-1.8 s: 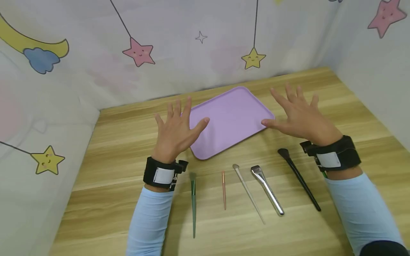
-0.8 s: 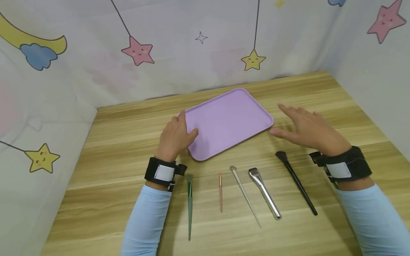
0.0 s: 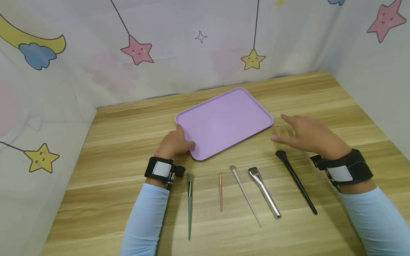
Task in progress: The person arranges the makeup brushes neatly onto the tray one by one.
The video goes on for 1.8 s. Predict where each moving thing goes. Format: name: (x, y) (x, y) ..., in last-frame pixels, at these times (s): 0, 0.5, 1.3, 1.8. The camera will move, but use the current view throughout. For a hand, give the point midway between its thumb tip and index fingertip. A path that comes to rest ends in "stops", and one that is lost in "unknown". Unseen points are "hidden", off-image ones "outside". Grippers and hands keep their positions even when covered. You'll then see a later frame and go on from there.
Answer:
left hand: (182, 135) (181, 132) (185, 133) (184, 126)
right hand: (272, 127) (273, 129) (277, 138) (280, 149)

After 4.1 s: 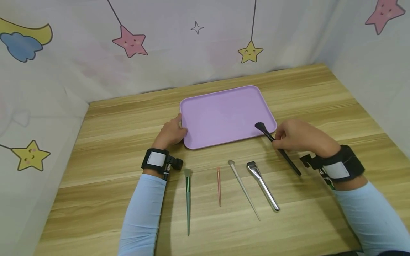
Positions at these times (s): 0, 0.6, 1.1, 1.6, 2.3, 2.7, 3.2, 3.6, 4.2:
black makeup brush: (279, 147) (276, 137) (274, 132) (272, 127) (269, 122) (267, 120) (266, 117) (266, 116) (263, 114)
right hand: (270, 144) (268, 135) (267, 131) (266, 125) (263, 119) (261, 117) (260, 114) (260, 113) (258, 112)

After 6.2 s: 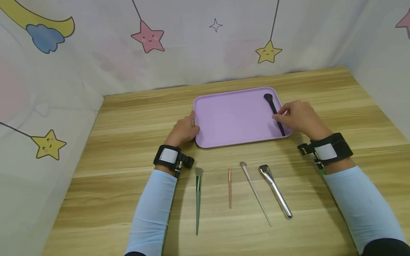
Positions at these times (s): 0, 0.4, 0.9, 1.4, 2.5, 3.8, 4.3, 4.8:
right hand: (272, 118) (271, 121) (268, 125) (266, 131) (264, 149) (266, 167) (269, 174) (272, 181)

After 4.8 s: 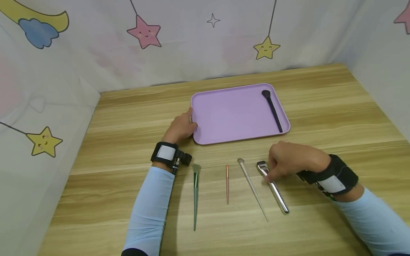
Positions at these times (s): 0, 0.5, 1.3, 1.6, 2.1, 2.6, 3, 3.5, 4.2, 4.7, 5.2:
wide silver flat brush: (273, 186) (275, 181) (267, 155) (264, 146) (264, 138) (264, 133) (265, 130) (266, 128) (264, 125) stops
right hand: (269, 177) (269, 177) (259, 153) (256, 145) (257, 136) (257, 132) (258, 128) (259, 126) (258, 124) (258, 122) (257, 120)

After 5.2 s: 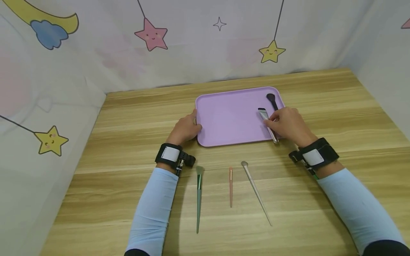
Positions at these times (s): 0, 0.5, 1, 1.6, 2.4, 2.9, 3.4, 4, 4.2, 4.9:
right hand: (262, 123) (262, 123) (266, 131) (264, 132) (261, 127) (260, 131) (258, 134) (256, 138) (255, 139) (254, 145)

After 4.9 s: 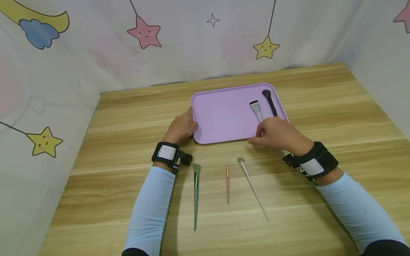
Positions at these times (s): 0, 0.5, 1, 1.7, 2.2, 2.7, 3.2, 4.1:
right hand: (249, 142) (249, 146) (250, 150) (249, 154) (249, 158) (249, 163) (248, 167) (248, 175)

